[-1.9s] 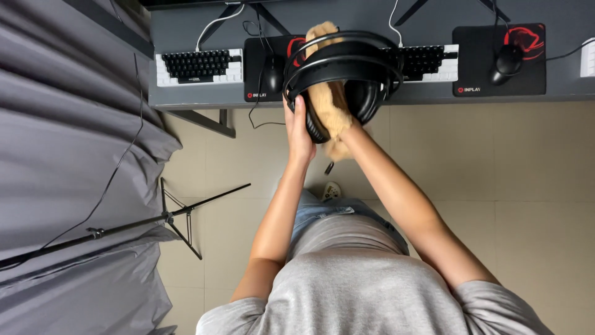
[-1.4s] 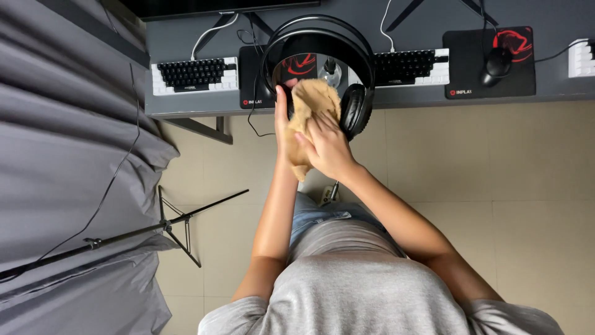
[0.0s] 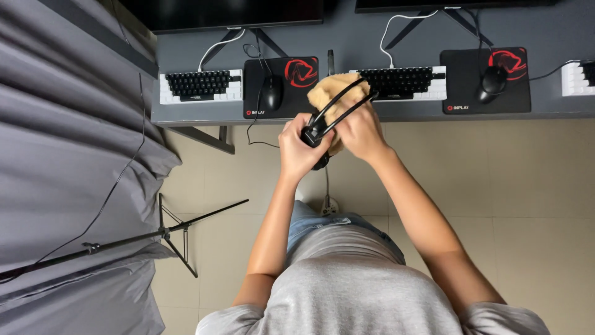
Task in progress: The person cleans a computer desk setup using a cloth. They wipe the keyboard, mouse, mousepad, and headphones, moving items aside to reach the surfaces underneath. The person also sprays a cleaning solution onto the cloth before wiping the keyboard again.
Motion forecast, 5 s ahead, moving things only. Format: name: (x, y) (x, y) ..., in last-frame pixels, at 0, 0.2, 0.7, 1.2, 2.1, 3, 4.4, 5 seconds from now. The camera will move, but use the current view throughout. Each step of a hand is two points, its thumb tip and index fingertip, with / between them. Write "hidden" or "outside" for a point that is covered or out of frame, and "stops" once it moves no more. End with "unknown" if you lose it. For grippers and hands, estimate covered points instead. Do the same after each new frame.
black over-ear headset: (327, 121) (329, 123) (325, 121) (299, 112) (287, 87) (249, 51) outside outside
tan cleaning cloth: (335, 96) (341, 104) (330, 103) (345, 120) (317, 126) (322, 109) outside outside
left hand: (330, 134)/(318, 125) (330, 136)/(317, 129) (332, 132)/(313, 125) (292, 114)/(273, 112) (264, 82)/(259, 72) (251, 80)/(214, 55) outside outside
right hand: (335, 115)/(329, 103) (348, 102)/(340, 93) (336, 111)/(332, 104) (380, 105)/(366, 95) (313, 123)/(308, 97) (304, 99)/(310, 80) outside outside

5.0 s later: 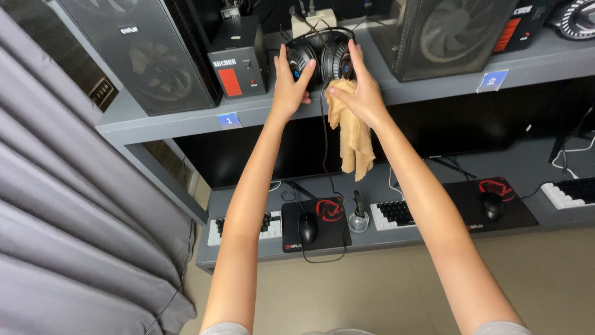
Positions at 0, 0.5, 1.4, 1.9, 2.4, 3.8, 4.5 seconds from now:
tan cleaning cloth: (351, 130) (363, 174) (416, 259) (433, 234) (409, 216) (394, 167) (399, 197)
white keyboard cable: (390, 181) (390, 181) (390, 181) (390, 181) (382, 160) (399, 191) (419, 160)
left hand: (313, 63)/(280, 44) (337, 164)/(334, 144) (435, 244)/(429, 249) (397, 199)/(401, 196) (376, 173)/(364, 162) (394, 201)/(393, 194) (410, 182)/(404, 175)
right hand: (330, 88)/(352, 38) (355, 145)/(362, 129) (422, 252)/(416, 254) (458, 228)/(434, 222) (431, 210)/(411, 205) (403, 156)/(397, 153) (402, 196)/(397, 189)

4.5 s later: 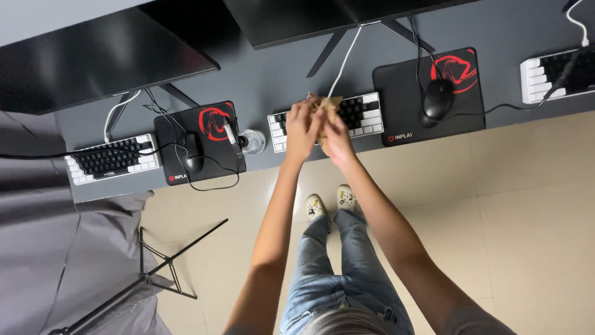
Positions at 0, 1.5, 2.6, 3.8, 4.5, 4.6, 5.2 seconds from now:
tan cleaning cloth: (325, 116) (348, 92) (330, 110) (346, 127) (407, 114) (384, 98) (320, 100)
white keyboard cable: (342, 67) (312, 37) stops
left hand: (319, 112)/(315, 99) (303, 136)/(284, 122) (290, 138)/(278, 123) (330, 164)/(336, 144) (333, 145)/(338, 129) (320, 136)/(319, 120) (315, 113)/(288, 95)
right hand: (327, 116)/(324, 103) (350, 99)/(349, 96) (291, 138)/(279, 117) (345, 168)/(351, 141) (420, 122)/(402, 112) (381, 113)/(376, 106) (301, 112)/(295, 87)

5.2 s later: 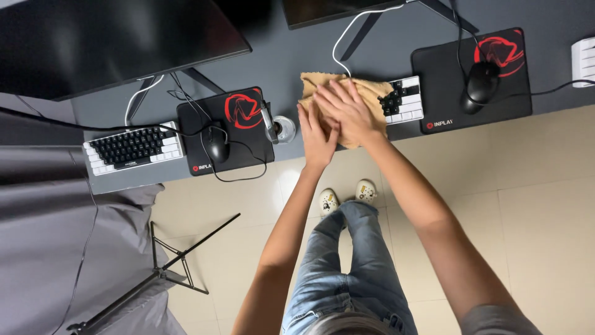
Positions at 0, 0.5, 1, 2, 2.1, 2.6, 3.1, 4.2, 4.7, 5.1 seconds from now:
tan cleaning cloth: (344, 107) (336, 104) (363, 105) (368, 92) (369, 97) (383, 106) (369, 114) (482, 196) (516, 217) (511, 221)
left hand: (337, 122)/(309, 101) (340, 130)/(313, 105) (360, 127)/(343, 102) (370, 111)/(363, 82) (367, 108)/(361, 80) (342, 126)/(314, 105) (347, 132)/(319, 105) (473, 158)/(481, 151) (450, 66)/(439, 56) (440, 56)/(441, 60)
right hand: (321, 119)/(316, 91) (334, 117)/(339, 91) (362, 109)/(369, 84) (373, 79)/(396, 55) (375, 92)/(403, 73) (372, 89)/(412, 70) (359, 122)/(363, 101) (523, 200)/(484, 180) (560, 210)/(520, 190) (549, 220)/(502, 199)

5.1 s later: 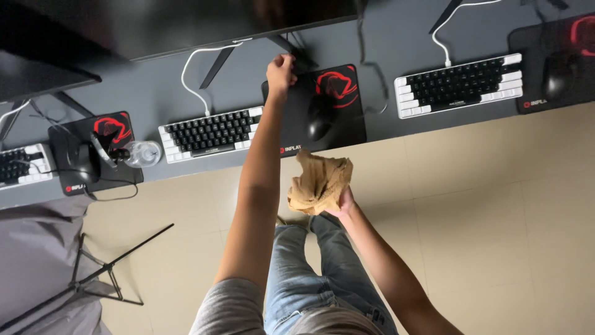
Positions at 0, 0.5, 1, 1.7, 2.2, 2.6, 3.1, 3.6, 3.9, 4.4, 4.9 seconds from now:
tan cleaning cloth: (319, 182) (307, 76) (267, 59) (268, 56) (278, 100) (279, 124) (286, 117) (263, 147) (282, 167) (308, 146) (306, 162)
black wired mouse: (320, 118) (320, 118) (320, 118) (320, 118) (312, 127) (306, 134) (298, 143) (284, 154) (290, 122) (301, 145) (304, 156)
left hand: (288, 55)/(293, 59) (256, 76)/(264, 82) (261, 80)/(264, 89) (250, 96)/(257, 90) (251, 84)/(256, 81) (239, 63)/(244, 63) (263, 129)/(277, 123) (239, 147)/(273, 143) (267, 148)/(277, 132) (273, 155)/(291, 139) (287, 159)/(313, 155)
right hand: (343, 180)/(314, 166) (304, 71)/(288, 72) (255, 24)/(245, 28) (271, 36)/(260, 36) (283, 83)/(273, 83) (280, 117)/(274, 115) (291, 97)/(282, 92) (252, 164)/(256, 147) (264, 198)/(264, 175) (301, 161)/(305, 141) (300, 164)/(301, 151)

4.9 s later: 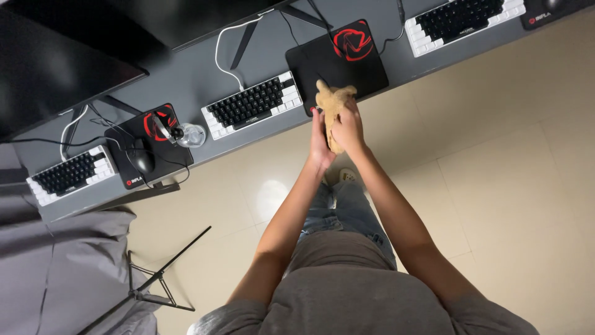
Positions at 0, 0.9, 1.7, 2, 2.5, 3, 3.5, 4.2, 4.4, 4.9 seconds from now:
tan cleaning cloth: (334, 110) (360, 126) (347, 134) (338, 142) (300, 97) (257, 77) (252, 68) (260, 101) (275, 138) (303, 158)
black wired mouse: (324, 126) (325, 81) (305, 111) stops
black cable with inline control: (398, 36) (398, 36) (375, 62) (349, 84) (355, 95) (259, 97) (263, 95) (282, 126) (310, 129) (267, 147)
left hand: (314, 110)/(339, 103) (320, 67)/(309, 67) (314, 60)/(306, 56) (301, 69)/(290, 62) (270, 105)/(273, 111) (259, 102)/(262, 103) (263, 110)/(271, 110) (254, 122)/(258, 120) (250, 129)/(255, 125) (245, 124)/(249, 125)
right hand: (328, 112)/(327, 100) (365, 132)/(364, 129) (355, 138)/(353, 131) (343, 153)/(340, 145) (307, 88)/(297, 80) (242, 46)/(237, 51) (240, 32)/(233, 38) (256, 86)/(251, 91) (269, 124)/(261, 124) (301, 150)/(295, 151)

